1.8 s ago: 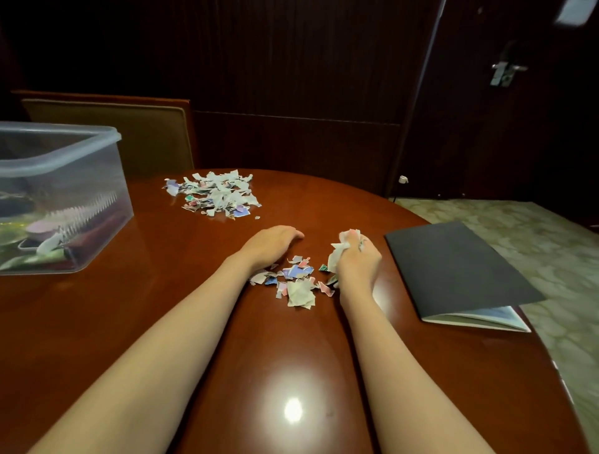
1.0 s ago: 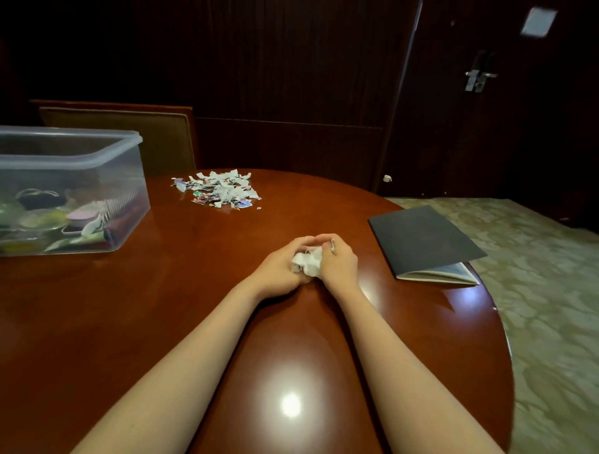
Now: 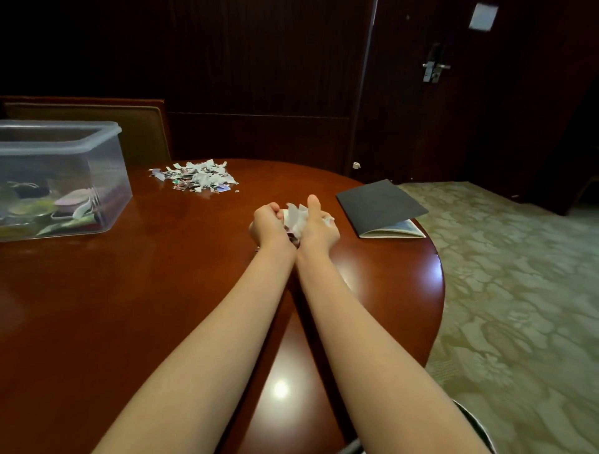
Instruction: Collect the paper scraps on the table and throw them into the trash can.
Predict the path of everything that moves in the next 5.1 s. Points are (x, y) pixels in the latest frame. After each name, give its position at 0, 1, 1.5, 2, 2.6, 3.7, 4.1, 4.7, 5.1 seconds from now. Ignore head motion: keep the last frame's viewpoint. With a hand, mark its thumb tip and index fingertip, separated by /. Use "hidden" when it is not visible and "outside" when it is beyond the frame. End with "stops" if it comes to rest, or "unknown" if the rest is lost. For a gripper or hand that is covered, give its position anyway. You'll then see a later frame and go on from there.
small bunch of torn paper scraps: (296, 222) (492, 258) (522, 339) (488, 388) (461, 436) (448, 450) outside stops
left hand: (281, 218)/(280, 213) (491, 253)/(499, 247) (533, 328)/(540, 326) (501, 368)/(507, 378) (473, 409)/(481, 415) (459, 414)/(478, 425) (469, 391)/(467, 396) (514, 271)/(524, 273) (383, 209)/(394, 207)
right hand: (306, 201)/(305, 213) (501, 256)/(537, 264) (534, 339)/(562, 353) (498, 387)/(512, 391) (470, 425)/(472, 424) (477, 444)/(462, 453) (502, 435)/(488, 442) (536, 325)/(521, 313) (438, 244)/(423, 235)

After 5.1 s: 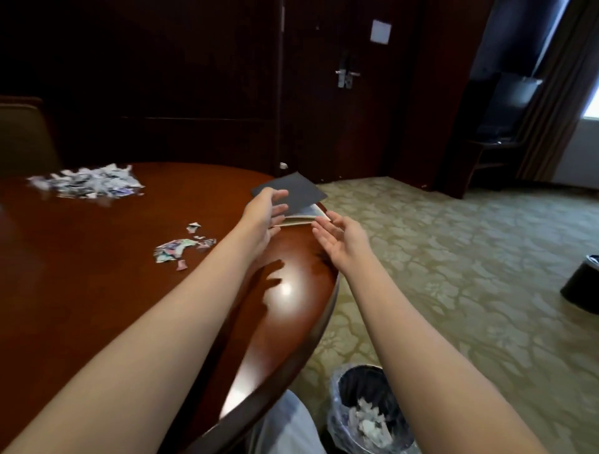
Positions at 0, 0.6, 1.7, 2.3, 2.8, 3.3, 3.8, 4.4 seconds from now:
large pile of torn paper scraps: (94, 182) (94, 182) (82, 163) (95, 166) (103, 181) (102, 200) (111, 206) (117, 213)
left hand: (276, 193)/(290, 192) (116, 217)/(135, 212) (60, 184)/(69, 182) (89, 180)/(107, 190) (56, 165)/(55, 165) (44, 163)/(43, 166) (70, 162)/(73, 164) (60, 160)/(64, 165)
right hand: (331, 222)/(321, 216) (148, 272)/(191, 216) (103, 194)/(120, 174) (129, 179)/(124, 177) (124, 168)/(123, 165) (96, 160)/(96, 158) (90, 176)/(80, 173) (107, 166)/(97, 168)

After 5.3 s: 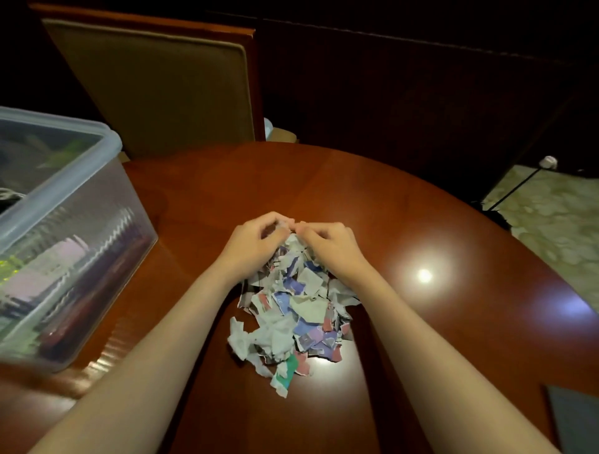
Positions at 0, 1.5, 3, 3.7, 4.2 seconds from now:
large pile of torn paper scraps: (294, 304) outside outside outside outside
left hand: (289, 226)/(301, 228) outside outside outside outside
right hand: (299, 227)/(316, 254) outside outside outside outside

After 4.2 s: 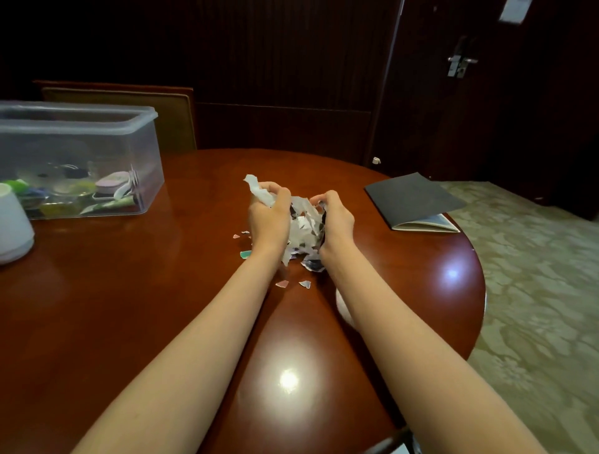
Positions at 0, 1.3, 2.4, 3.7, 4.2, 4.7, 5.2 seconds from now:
large pile of torn paper scraps: (301, 225) (305, 213) (392, 213) (447, 233) (531, 294) (527, 378) (486, 431)
left hand: (283, 188)/(283, 188) (297, 216)/(306, 197) (410, 197)/(431, 191) (476, 223)/(481, 226) (560, 290)/(582, 282) (569, 369)/(580, 377) (518, 413)/(528, 419)
right hand: (314, 202)/(309, 204) (330, 175)/(320, 172) (408, 222)/(422, 209) (474, 214)/(471, 220) (553, 283)/(550, 282) (568, 369)/(558, 367) (517, 414)/(517, 421)

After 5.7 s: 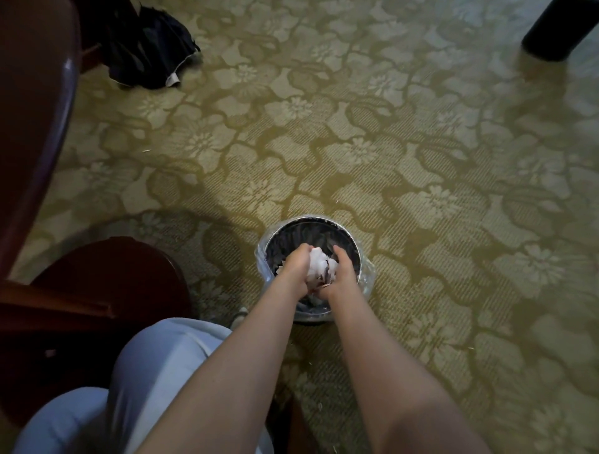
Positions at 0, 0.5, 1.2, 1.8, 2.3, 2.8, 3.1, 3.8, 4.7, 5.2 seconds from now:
left hand: (314, 249)/(327, 256) (301, 245)/(304, 247) (244, 18)/(297, 26) unknown
right hand: (327, 244)/(308, 254) (346, 252)/(339, 260) (342, 133)/(315, 116) unknown

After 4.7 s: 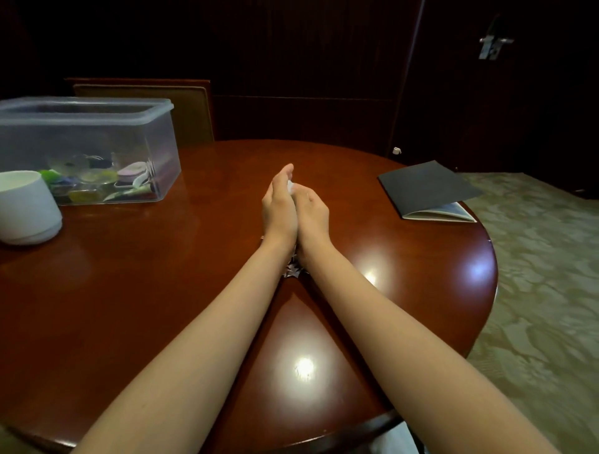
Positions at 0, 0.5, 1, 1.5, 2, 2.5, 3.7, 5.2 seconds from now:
bunch of colorful paper scraps: (293, 211) (310, 217) (298, 209) (329, 199) (484, 225) (568, 311) (501, 420) outside
left hand: (286, 173)/(293, 163) (275, 186)/(288, 182) (283, 202)/(302, 204) (325, 195)/(341, 195) (472, 223)/(499, 224) (549, 306)/(572, 311) (494, 416)/(513, 422) (538, 378)/(539, 387)
right hand: (286, 189)/(274, 191) (311, 186)/(307, 199) (306, 181)/(302, 196) (319, 178)/(317, 197) (474, 203)/(479, 227) (571, 291)/(575, 315) (509, 408)/(500, 407) (576, 432)/(548, 416)

